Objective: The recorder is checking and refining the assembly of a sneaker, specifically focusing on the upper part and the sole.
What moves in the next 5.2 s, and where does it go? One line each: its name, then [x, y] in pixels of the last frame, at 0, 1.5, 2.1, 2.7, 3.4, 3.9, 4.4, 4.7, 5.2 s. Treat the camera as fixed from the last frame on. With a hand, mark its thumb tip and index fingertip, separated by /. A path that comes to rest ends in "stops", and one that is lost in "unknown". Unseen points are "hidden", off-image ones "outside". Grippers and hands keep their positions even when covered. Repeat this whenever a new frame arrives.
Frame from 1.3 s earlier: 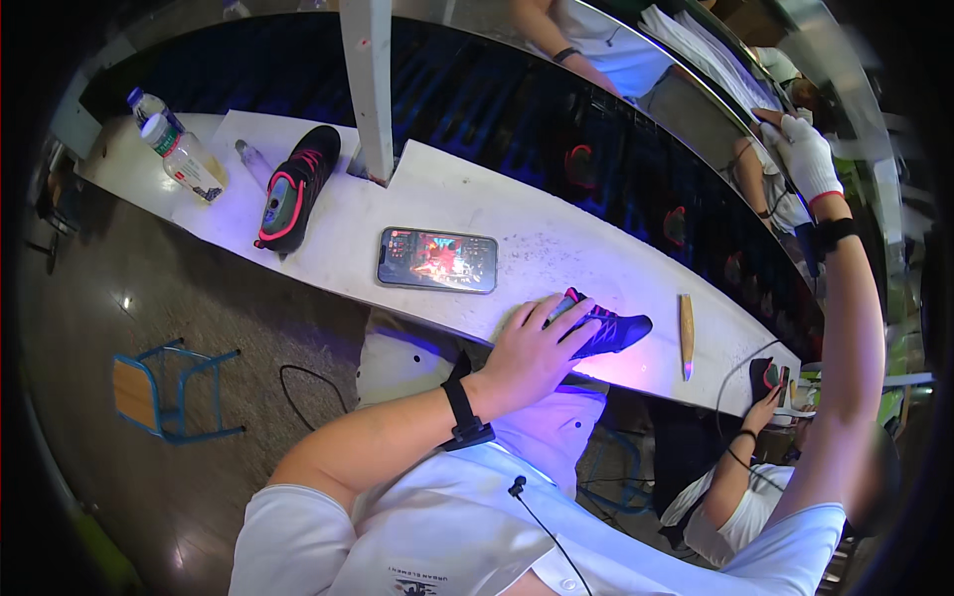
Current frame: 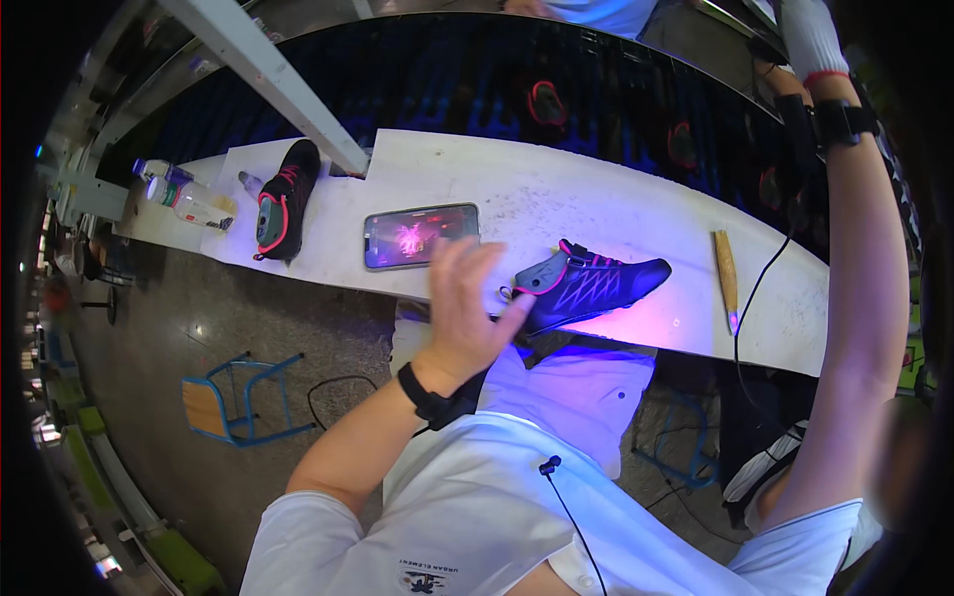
black sneaker upper with pink laces: [589, 288] [612, 312] [603, 331] [569, 317] [485, 319] [593, 321] [603, 339] [612, 328] [654, 335]
white and black sneaker sole: hidden [622, 378] [598, 395] [570, 380] [470, 361] [600, 372] [608, 396] [620, 395] [661, 372]
left hand: [524, 299]/[497, 250] [575, 362]/[595, 355] [575, 416]/[555, 379] [560, 364]/[577, 336] [466, 377]/[466, 295] [542, 379]/[579, 310] [597, 404]/[581, 371] [606, 399]/[595, 371] [630, 381]/[643, 349]
right hand: outside [633, 411]/[656, 377] [590, 410]/[632, 388] [542, 386]/[586, 356] [517, 349]/[534, 340] [583, 386]/[663, 339] [577, 434]/[632, 360] [589, 440]/[641, 362] [664, 391]/[686, 357]

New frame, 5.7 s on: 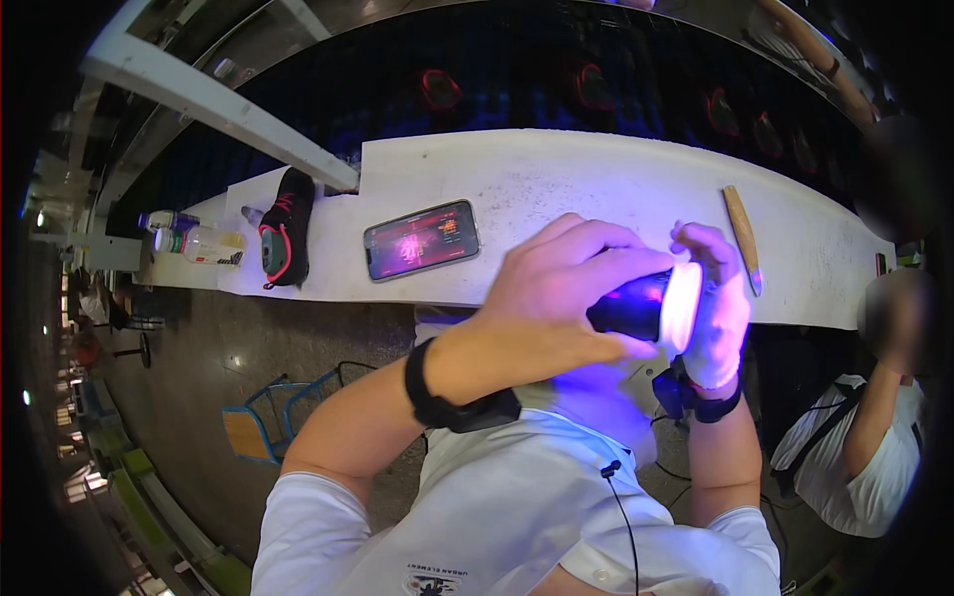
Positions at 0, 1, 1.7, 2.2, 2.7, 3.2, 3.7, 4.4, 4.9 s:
black sneaker upper with pink laces: [629, 305] [696, 270] [642, 250] hidden hidden hidden hidden hidden hidden
white and black sneaker sole: [681, 308] [713, 255] [625, 320] hidden hidden hidden hidden hidden hidden
black sneaker upper with pink laces: [440, 89] [440, 89] [440, 89] [414, 109] [562, 173] [596, 237] [570, 229] [633, 286] [622, 312]
white and black sneaker sole: hidden hidden hidden hidden hidden outside [773, 216] [642, 342] [622, 370]
left hand: [631, 349]/[652, 260] [678, 329]/[657, 229] [540, 329]/[534, 192] [439, 101]/[426, 102] [558, 165]/[580, 179] [580, 304]/[577, 251] [664, 226]/[641, 209] [601, 334]/[611, 319] [606, 396]/[577, 362]
right hand: [704, 326]/[687, 236] [737, 245]/[700, 215] [675, 288]/[712, 233] unknown

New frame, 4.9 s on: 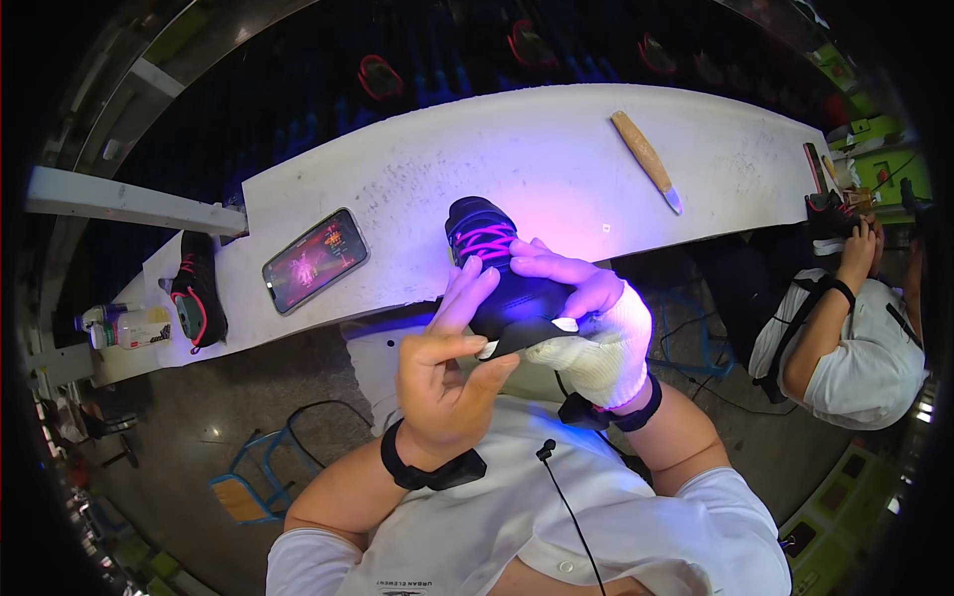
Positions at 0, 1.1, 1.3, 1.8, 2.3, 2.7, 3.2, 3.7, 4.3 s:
black sneaker upper with pink laces: [504, 276] [400, 297] [407, 297] [538, 259] [516, 262] [576, 247] [557, 201] [510, 238] [546, 175]
white and black sneaker sole: [529, 335] [406, 347] [431, 333] [583, 309] [558, 334] [600, 296] [578, 247] [572, 220] [583, 178]
left hand: [520, 367]/[477, 341] [404, 359]/[371, 284] [419, 349]/[366, 284] [538, 342]/[542, 268] [548, 337]/[518, 320] [554, 309]/[550, 278] [537, 282]/[539, 191] [527, 298]/[483, 214] [551, 243]/[494, 179]
right hand: [523, 359]/[564, 316] [440, 341]/[459, 299] [436, 335]/[451, 305] [571, 385]/[591, 254] [534, 397]/[552, 286] [636, 301]/[637, 261] [646, 223]/[621, 219] [550, 192]/[542, 176] [574, 125]/[557, 134]

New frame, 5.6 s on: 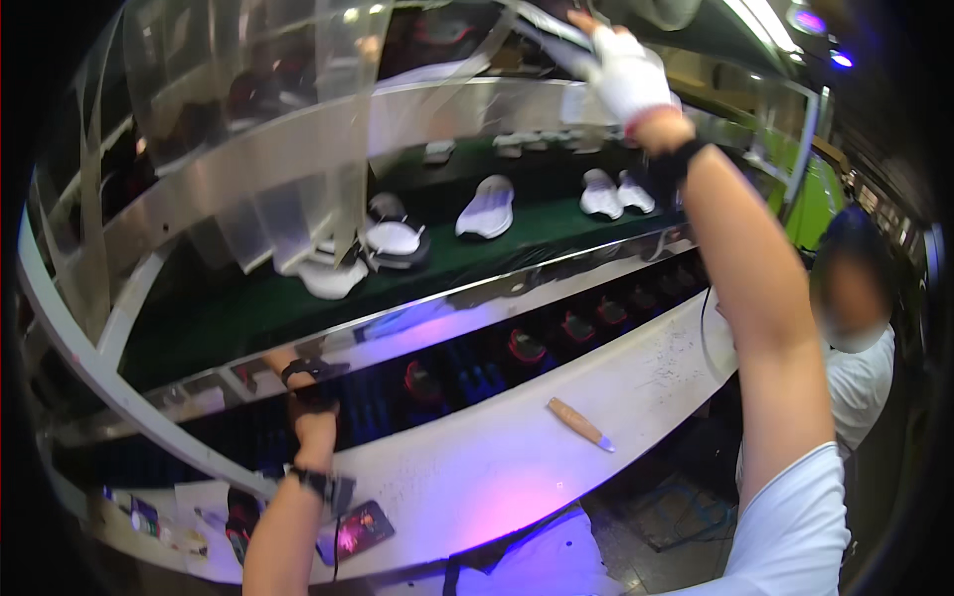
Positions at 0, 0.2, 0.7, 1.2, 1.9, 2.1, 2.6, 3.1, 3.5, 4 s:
black sneaker upper with pink laces: [310, 395] [320, 416] [411, 453] [457, 493] [457, 493] [466, 479] [495, 497] [487, 524] [491, 537] [492, 543]
white and black sneaker sole: hidden hidden hidden hidden [579, 470] [564, 487] [575, 493] [516, 546] [512, 566] [513, 576]
left hand: [335, 406]/[313, 398] [339, 412]/[324, 408] [402, 450]/[421, 451] [396, 529]/[354, 513] [395, 525]/[358, 506] [467, 499]/[439, 481] [509, 499]/[486, 478] [499, 559]/[492, 548] [516, 580]/[486, 570] [517, 590]/[488, 575]
right hand: [574, 63]/[581, 30] [472, 99]/[469, 87] [362, 215]/[368, 203] unknown

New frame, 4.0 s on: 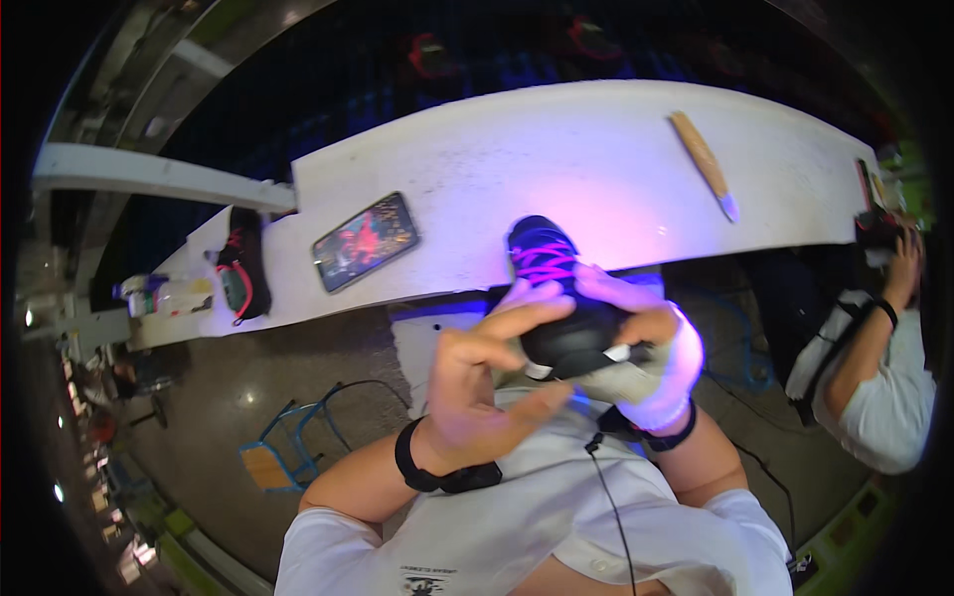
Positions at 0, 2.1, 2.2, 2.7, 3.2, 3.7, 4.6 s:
black sneaker upper with pink laces: [558, 291] [586, 258] [583, 262] [586, 273] [595, 264] [613, 242] [497, 210]
white and black sneaker sole: [574, 362] [593, 307] [589, 308] [605, 328] [627, 321] [618, 284] [559, 174]
left hand: [573, 391]/[539, 352] [458, 254]/[393, 212] [473, 263]/[405, 214] [591, 344]/[555, 303] [612, 333]/[578, 309] [566, 315]/[562, 237] [528, 249]/[481, 198]
right hand: [565, 380]/[613, 341] [651, 352]/[651, 255] [649, 352]/[650, 255] [590, 379]/[619, 285] [602, 371]/[645, 278] [688, 245]/[683, 237] [552, 88]/[534, 110]

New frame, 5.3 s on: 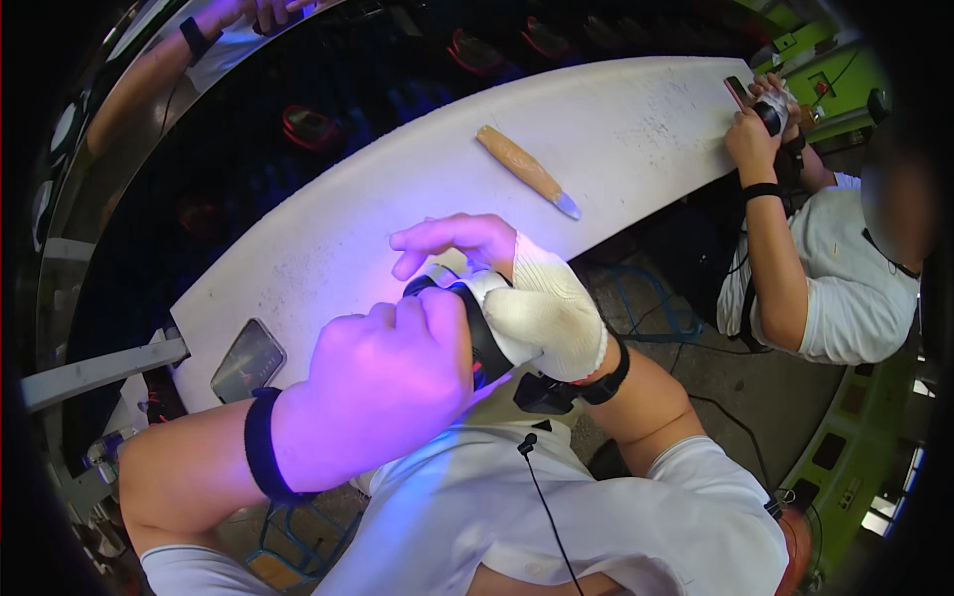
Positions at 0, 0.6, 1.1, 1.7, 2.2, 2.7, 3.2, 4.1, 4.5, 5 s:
black sneaker upper with pink laces: [465, 328] [343, 375] hidden hidden hidden hidden hidden hidden hidden hidden
white and black sneaker sole: [496, 310] [383, 390] hidden hidden hidden hidden hidden hidden hidden hidden
black sneaker upper with pink laces: [197, 218] [197, 218] [190, 226] [185, 232] [385, 294] [370, 299] [365, 283] [379, 349] [379, 377] [376, 387]
white and black sneaker sole: hidden hidden hidden hidden hidden hidden outside [420, 397] [417, 425] [410, 451]
left hand: [482, 386]/[422, 313] [371, 417]/[326, 380] [186, 245]/[154, 232] [203, 202]/[203, 209] [358, 307]/[387, 291] [381, 336]/[343, 304] [436, 269]/[403, 256] [391, 406]/[371, 393] [415, 446]/[373, 434] [413, 465]/[379, 421]
right hand: [481, 285]/[422, 235] [385, 408]/[368, 311] unknown

